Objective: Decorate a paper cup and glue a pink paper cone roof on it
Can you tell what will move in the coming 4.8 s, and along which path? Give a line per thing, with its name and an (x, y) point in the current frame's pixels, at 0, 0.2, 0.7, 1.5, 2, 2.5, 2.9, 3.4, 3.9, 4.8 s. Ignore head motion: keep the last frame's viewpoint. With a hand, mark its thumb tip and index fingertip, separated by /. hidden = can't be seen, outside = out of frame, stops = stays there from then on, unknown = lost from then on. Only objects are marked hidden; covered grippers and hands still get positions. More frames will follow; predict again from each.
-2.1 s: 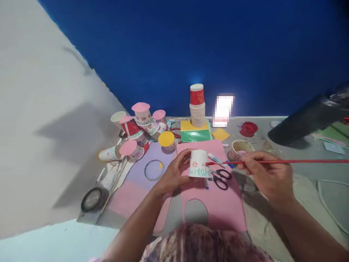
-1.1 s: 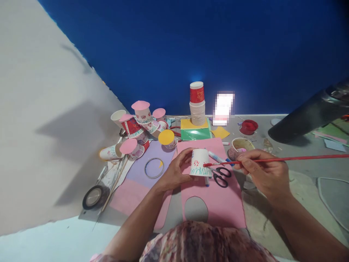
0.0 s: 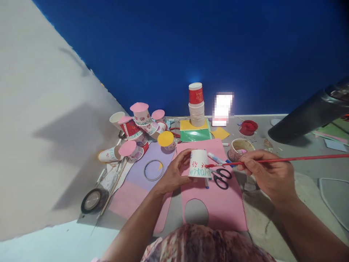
white paper cup with painted grass and flowers: (199, 164) (199, 163) (199, 164) (201, 166) (200, 166) (200, 165) (200, 167) (209, 172) (203, 163) (205, 166)
long red paintbrush: (277, 160) (276, 160) (277, 160) (277, 160) (279, 160) (280, 160) (263, 189) (232, 187) (281, 167) (275, 169)
left hand: (199, 183)/(194, 151) (199, 183)/(195, 151) (199, 183)/(195, 151) (200, 186)/(197, 152) (201, 185)/(197, 153) (200, 184)/(196, 152) (202, 191)/(196, 153) (210, 190)/(209, 155) (199, 176)/(203, 151) (208, 182)/(206, 153)
right hand: (243, 158)/(242, 163) (243, 158)/(241, 163) (245, 157)/(244, 161) (242, 157)/(241, 163) (243, 158)/(242, 163) (242, 157)/(241, 161) (227, 178)/(225, 153) (212, 187)/(210, 154) (257, 165)/(241, 162) (241, 167)/(236, 171)

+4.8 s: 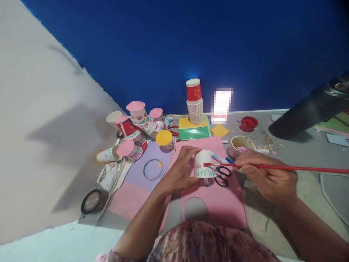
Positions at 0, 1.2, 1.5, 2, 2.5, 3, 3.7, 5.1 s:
long red paintbrush: (276, 167) (277, 168) (279, 168) (281, 167) (284, 167) (288, 163) (289, 165) (290, 162)
right hand: (241, 165)/(236, 169) (241, 165)/(236, 170) (242, 165)/(236, 170) (243, 166)/(238, 172) (243, 167)/(239, 171) (249, 162)/(245, 166) stops

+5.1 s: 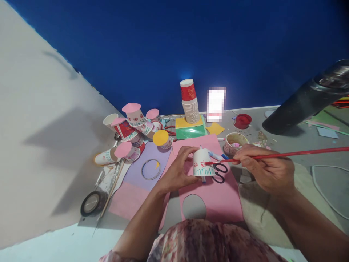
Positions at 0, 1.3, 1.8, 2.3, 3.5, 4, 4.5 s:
long red paintbrush: (277, 155) (258, 179) (242, 187) hidden (273, 166) stops
left hand: (203, 180)/(202, 151) (207, 184)/(201, 149) (210, 187)/(205, 149) (205, 180)/(200, 149) (207, 182)/(201, 151) stops
right hand: (242, 157)/(237, 162) (224, 178)/(222, 149) (214, 181)/(211, 150) unknown

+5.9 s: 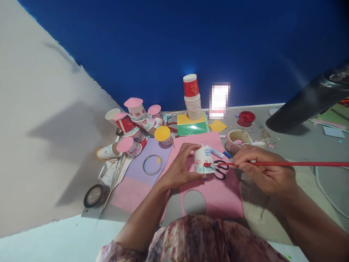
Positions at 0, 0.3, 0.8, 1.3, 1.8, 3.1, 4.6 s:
long red paintbrush: (276, 164) (277, 163) (278, 158) (279, 159) (279, 159) (280, 155) (279, 154)
right hand: (240, 163)/(237, 169) (240, 161)/(238, 167) (244, 157)/(241, 163) (245, 159)/(242, 165) (244, 160)/(242, 166) (245, 155)/(242, 163) (248, 153)/(245, 160)

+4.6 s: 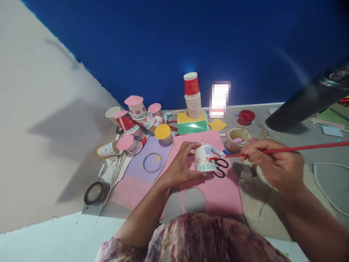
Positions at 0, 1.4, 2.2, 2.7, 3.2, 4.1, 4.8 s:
long red paintbrush: (279, 151) (281, 146) (278, 159) (279, 157) (279, 157) (281, 149) (281, 148)
right hand: (248, 151)/(245, 157) (262, 144)/(256, 146) (253, 160)/(249, 162) (254, 156)/(249, 160) (254, 157)/(250, 161) (256, 146)/(251, 149) (255, 145)/(251, 149)

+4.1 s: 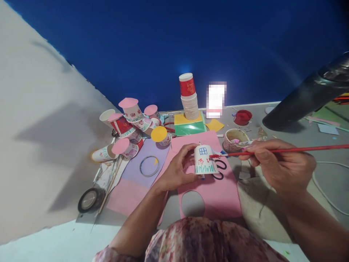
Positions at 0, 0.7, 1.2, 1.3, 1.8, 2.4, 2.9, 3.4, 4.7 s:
right hand: (253, 148)/(248, 151) (252, 147)/(248, 151) (253, 148)/(249, 152) (251, 148)/(248, 152) (251, 147)/(246, 151) (251, 147)/(247, 152) (246, 149)/(243, 153) (245, 150)/(243, 155) (252, 147)/(247, 153)

